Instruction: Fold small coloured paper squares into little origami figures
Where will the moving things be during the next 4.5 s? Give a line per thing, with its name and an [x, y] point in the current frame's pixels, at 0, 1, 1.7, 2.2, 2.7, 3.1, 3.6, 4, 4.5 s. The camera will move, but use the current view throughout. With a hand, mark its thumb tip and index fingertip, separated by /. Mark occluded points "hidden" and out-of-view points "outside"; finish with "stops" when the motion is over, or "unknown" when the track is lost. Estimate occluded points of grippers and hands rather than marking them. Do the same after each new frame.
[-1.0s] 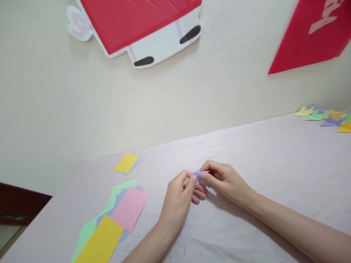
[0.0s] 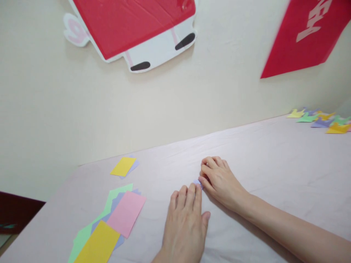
left hand: [202, 206]/[201, 187] [209, 217]/[197, 190] [208, 218]/[189, 192] [219, 220]/[199, 187] [197, 209]/[187, 183] [196, 191]/[197, 185] [196, 190]/[197, 182] [197, 190]/[197, 189] [194, 184]/[195, 190]
right hand: [201, 175]/[202, 180] [211, 169]/[200, 163] [201, 176]/[191, 167] [203, 176]/[193, 166] [213, 177]/[199, 173] [208, 188]/[202, 188] [204, 182]/[201, 184] [202, 184]/[204, 188] [199, 182]/[202, 186]

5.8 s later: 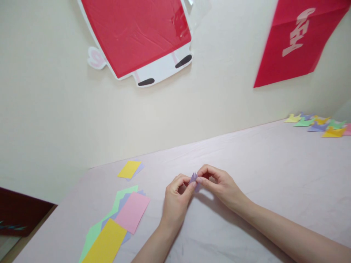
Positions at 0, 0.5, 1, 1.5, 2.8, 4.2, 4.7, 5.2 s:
left hand: [196, 182]/[197, 187] [199, 182]/[199, 189] [200, 183]/[199, 189] [201, 183]/[200, 193] [194, 182]/[194, 186] [194, 181]/[192, 182] [193, 180]/[193, 185] [194, 179]/[194, 185]
right hand: [197, 178]/[198, 181] [197, 178]/[200, 182] [197, 179]/[201, 182] [198, 179]/[202, 182] [198, 179]/[201, 182] [196, 183]/[200, 188] [195, 183]/[199, 190] [196, 182]/[202, 188]

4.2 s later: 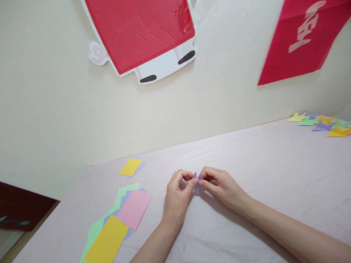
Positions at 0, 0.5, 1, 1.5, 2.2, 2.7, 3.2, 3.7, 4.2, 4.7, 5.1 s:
small purple folded origami paper: [197, 183] [197, 183] [198, 182] [199, 179] [199, 181] [204, 172] [205, 181] stops
left hand: [195, 179]/[193, 181] [195, 178]/[195, 184] [195, 177]/[196, 183] [193, 178]/[195, 183] [197, 178]/[199, 186] [204, 187]/[205, 194] [204, 178]/[211, 186] [199, 179]/[199, 186] [196, 177]/[195, 180] [197, 178]/[196, 184] [197, 177]/[197, 184]
right hand: [198, 181]/[202, 186] [197, 181]/[200, 188] [197, 180]/[204, 186] [198, 177]/[205, 184] [198, 177]/[203, 181] [204, 166]/[208, 172] [201, 171]/[192, 168] [201, 173]/[204, 176] [199, 176]/[201, 180] [201, 176]/[197, 181] [200, 177]/[197, 181]

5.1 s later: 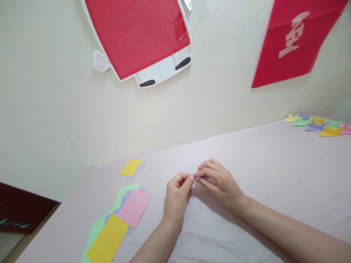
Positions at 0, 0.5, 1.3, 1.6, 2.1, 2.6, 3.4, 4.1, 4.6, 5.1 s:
small purple folded origami paper: [200, 178] [201, 176] [201, 183] [203, 184] [201, 182] [196, 177] stops
right hand: [197, 176]/[194, 180] [198, 176]/[196, 181] [197, 176]/[199, 179] [198, 177]/[201, 180] [197, 175]/[198, 177] [198, 171]/[197, 174] [197, 174]/[202, 176] [196, 173]/[197, 175] [197, 171]/[199, 176] [194, 174]/[201, 179]

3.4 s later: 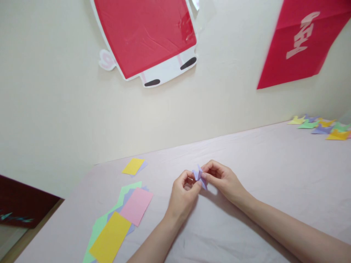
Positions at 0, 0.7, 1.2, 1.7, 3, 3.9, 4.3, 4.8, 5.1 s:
left hand: [201, 181]/[199, 183] [198, 176]/[196, 183] [199, 177]/[199, 178] [200, 178]/[199, 183] [197, 177]/[191, 178] [201, 179]/[200, 186] [201, 179]/[201, 187] [205, 183]/[202, 193] [205, 185]/[200, 194]

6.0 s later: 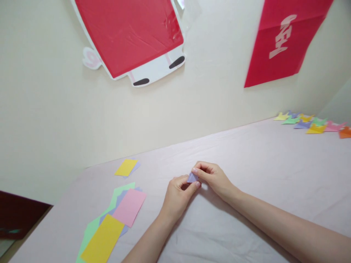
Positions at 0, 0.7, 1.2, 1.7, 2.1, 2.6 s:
small purple folded origami paper: [192, 178] [193, 177] [190, 173] [191, 170] stops
left hand: [200, 183]/[199, 190] [196, 179]/[196, 187] [192, 176]/[192, 179] [188, 173]/[187, 177] stops

